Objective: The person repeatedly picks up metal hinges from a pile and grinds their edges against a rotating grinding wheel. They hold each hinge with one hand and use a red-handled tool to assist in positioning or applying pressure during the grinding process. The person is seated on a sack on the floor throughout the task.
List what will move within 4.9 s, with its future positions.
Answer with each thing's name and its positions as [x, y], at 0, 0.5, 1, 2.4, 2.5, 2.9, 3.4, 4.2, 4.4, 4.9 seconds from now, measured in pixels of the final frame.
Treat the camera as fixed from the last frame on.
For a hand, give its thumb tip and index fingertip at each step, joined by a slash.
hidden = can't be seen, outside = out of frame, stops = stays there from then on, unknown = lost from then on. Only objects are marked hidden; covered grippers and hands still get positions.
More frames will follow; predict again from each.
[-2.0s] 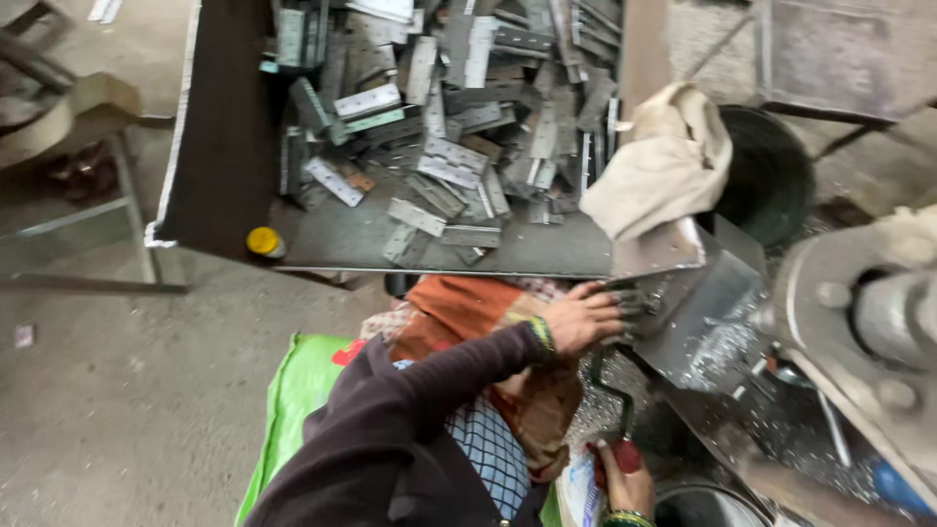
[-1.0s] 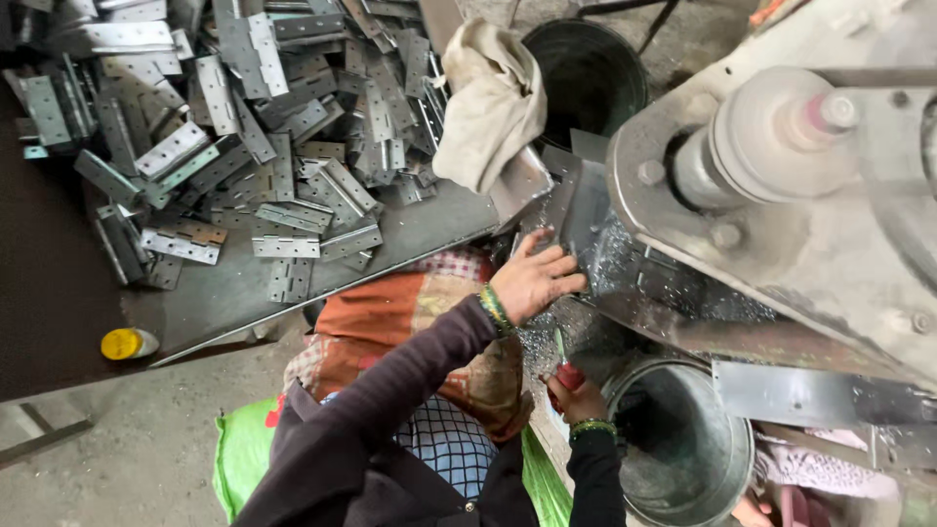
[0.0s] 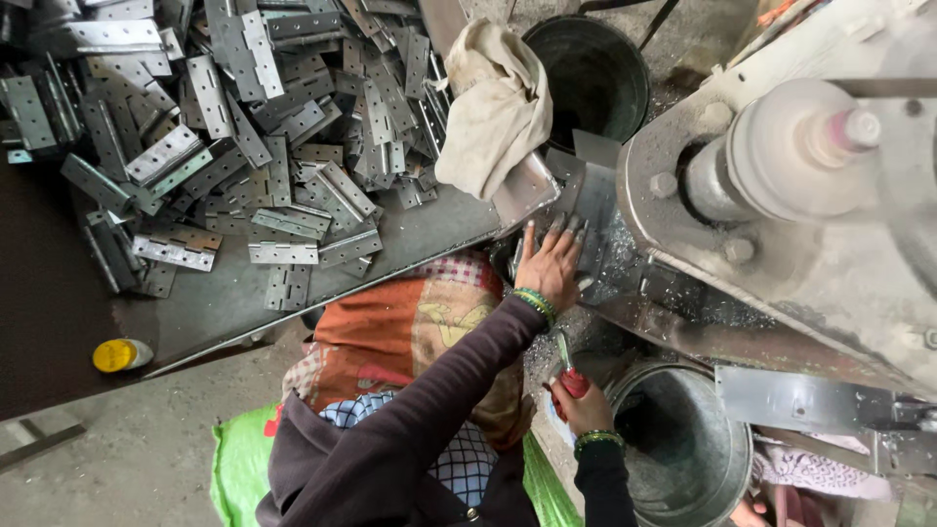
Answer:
steel hinge with holes: [574, 246] [570, 251] [570, 253] [572, 250] [576, 246] [584, 230] [590, 212] [594, 202] [592, 204] [580, 280]
left hand: [577, 281]/[579, 237] [574, 291]/[573, 245] [572, 296]/[574, 247] [570, 281]/[578, 240] [574, 284]/[578, 241] [572, 261]/[588, 222] [579, 250]/[590, 212] [589, 239]/[587, 205] [592, 254]/[587, 204] [573, 305]/[587, 299]

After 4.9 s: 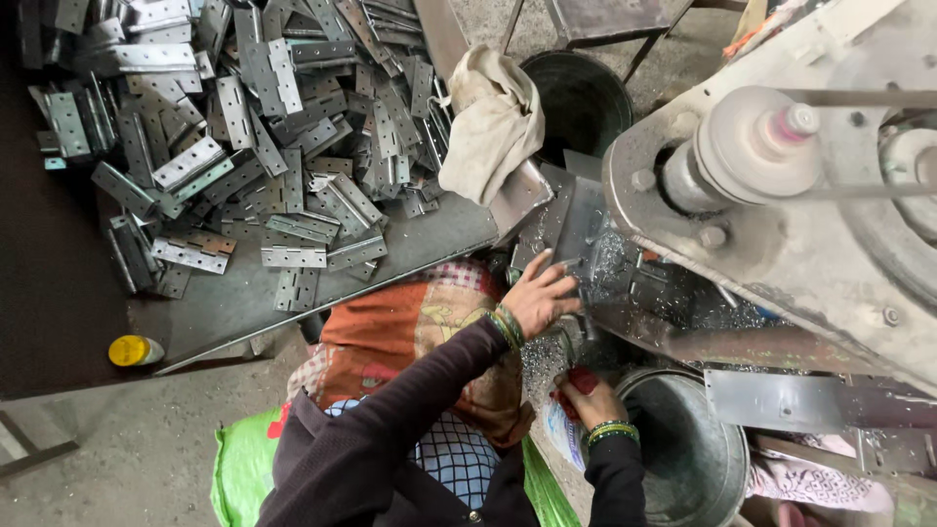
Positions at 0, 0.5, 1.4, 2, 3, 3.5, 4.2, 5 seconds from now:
red-handled metal lever: [581, 381] [577, 382] [576, 388] [584, 382] [566, 391] [565, 390] [565, 390] [575, 379]
steel hinge with holes: [571, 285] [568, 264] [570, 254] [576, 244] [573, 249] [579, 232] [580, 214] hidden
left hand: [565, 309]/[578, 303] [582, 315]/[586, 285] [563, 286]/[567, 256] [566, 276]/[571, 252] [556, 274]/[565, 251] [560, 266]/[567, 242] [560, 270]/[571, 245] [381, 239]/[364, 205]

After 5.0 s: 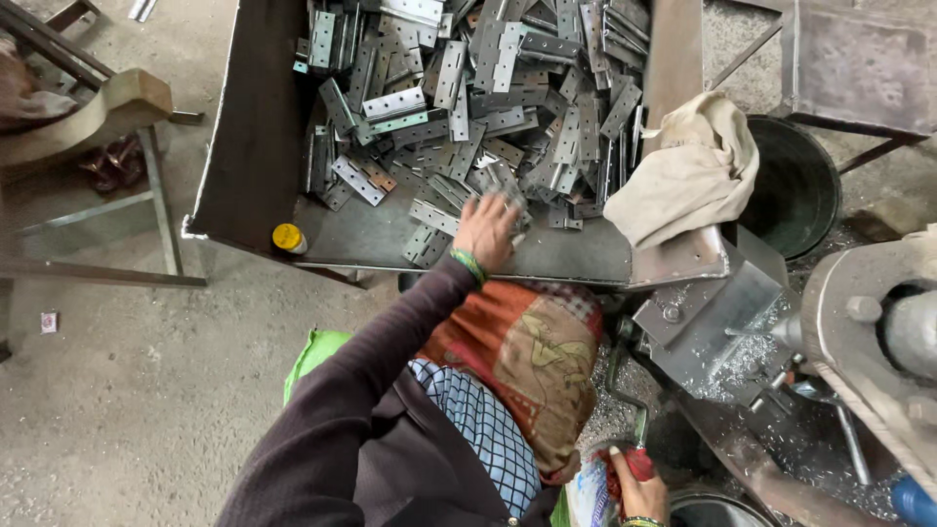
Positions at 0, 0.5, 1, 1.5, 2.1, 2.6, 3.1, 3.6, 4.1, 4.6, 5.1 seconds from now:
steel hinge with holes: [502, 186] [508, 204] [669, 315] [687, 367] [679, 443] [693, 353] [705, 344] [718, 336] [715, 333] [725, 326] [732, 321]
left hand: [519, 237]/[520, 198] [502, 217]/[512, 181] [638, 358]/[687, 345] [660, 398]/[705, 395] [635, 443]/[679, 458] [678, 395]/[699, 362] [680, 371]/[699, 341] [688, 357]/[713, 331] [680, 354]/[701, 332] [682, 347]/[710, 324] [690, 344]/[711, 321]
right hand: [614, 450]/[619, 459] [612, 449]/[616, 458] [606, 453]/[607, 471] [606, 452]/[613, 473] [603, 454]/[608, 470] [606, 455]/[606, 470] [604, 454]/[620, 462] [612, 455]/[630, 463] [619, 460]/[633, 472] [626, 464]/[630, 475] [629, 462]/[632, 473]

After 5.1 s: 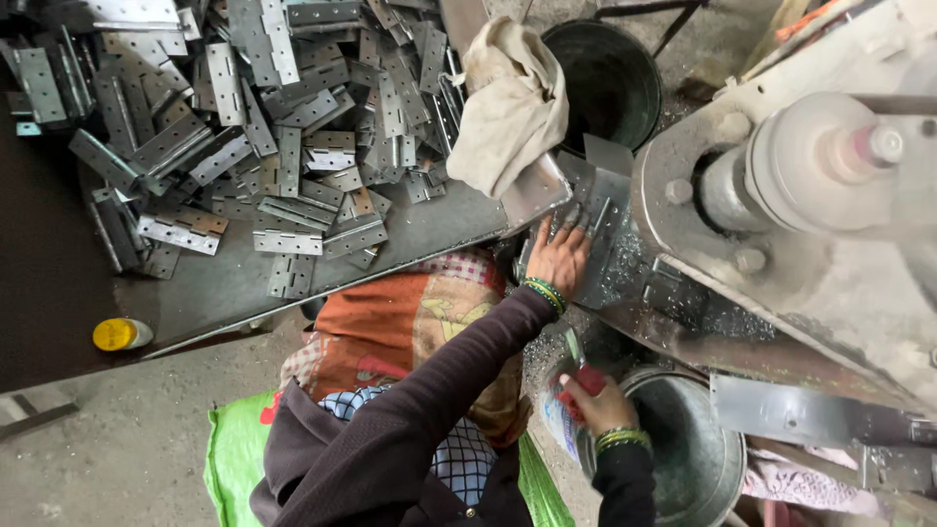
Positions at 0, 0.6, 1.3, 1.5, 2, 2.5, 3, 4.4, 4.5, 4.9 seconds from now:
red-handled metal lever: [587, 381] [584, 382] [580, 380] [583, 378] [587, 372] [581, 374] [579, 377] [580, 383] [586, 380] [567, 386]
steel hinge with holes: [597, 224] [597, 219] [600, 214] [605, 212] [592, 232] [589, 289] [586, 266] [584, 254] stops
left hand: [574, 257]/[584, 230] [574, 252]/[586, 227] [598, 268]/[592, 223] [567, 307]/[586, 265] [581, 288]/[579, 239] [573, 306]/[596, 304] [580, 291]/[593, 267] [565, 296]/[574, 266] [564, 306]/[575, 271] [573, 297]/[578, 269]

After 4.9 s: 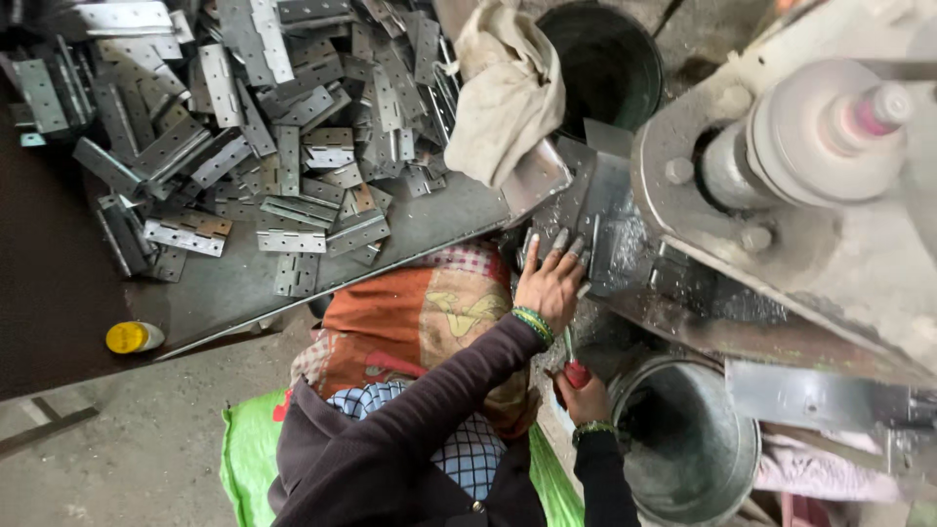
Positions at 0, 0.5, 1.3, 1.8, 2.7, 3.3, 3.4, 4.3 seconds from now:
steel hinge with holes: [589, 244] [589, 243] [586, 239] [595, 235] [598, 213] [604, 200] [607, 197] hidden
left hand: [578, 285]/[583, 257] [568, 282]/[578, 257] [565, 271]/[576, 249] [578, 267]/[584, 243] [578, 247]/[593, 216] [583, 238]/[594, 210] [583, 236]/[591, 212] [449, 263]/[453, 238]
right hand: [556, 371]/[569, 373] [553, 372]/[567, 371] [562, 372]/[572, 372] [557, 370]/[571, 370] [570, 374]/[591, 376] [564, 374]/[580, 373] [556, 370]/[573, 368] [561, 362]/[574, 363]

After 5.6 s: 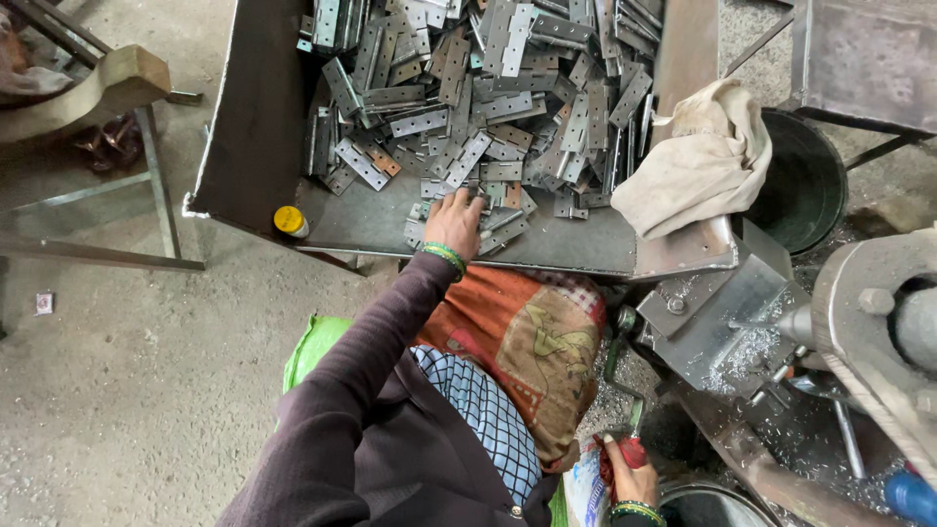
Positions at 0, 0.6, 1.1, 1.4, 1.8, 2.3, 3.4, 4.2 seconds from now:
red-handled metal lever: [631, 452] [622, 457] [627, 456] [641, 466] [636, 469] [620, 460] [614, 454] [655, 456]
steel hinge with holes: [468, 205] [639, 308] [692, 346] [707, 338] [703, 335] [718, 326] [724, 291] [743, 296]
left hand: [473, 229]/[481, 203] [600, 309]/[622, 305] [651, 378]/[670, 344] [677, 371]/[694, 337] [679, 360]/[693, 335] [678, 345]/[705, 323] [700, 315]/[726, 302] [718, 359]/[727, 300]
right hand: [609, 437]/[614, 450] [602, 446]/[605, 458] [604, 443]/[608, 462] [616, 460]/[641, 468] [607, 460]/[623, 456] [603, 455]/[616, 456] [596, 443]/[609, 448] [633, 445]/[630, 459]

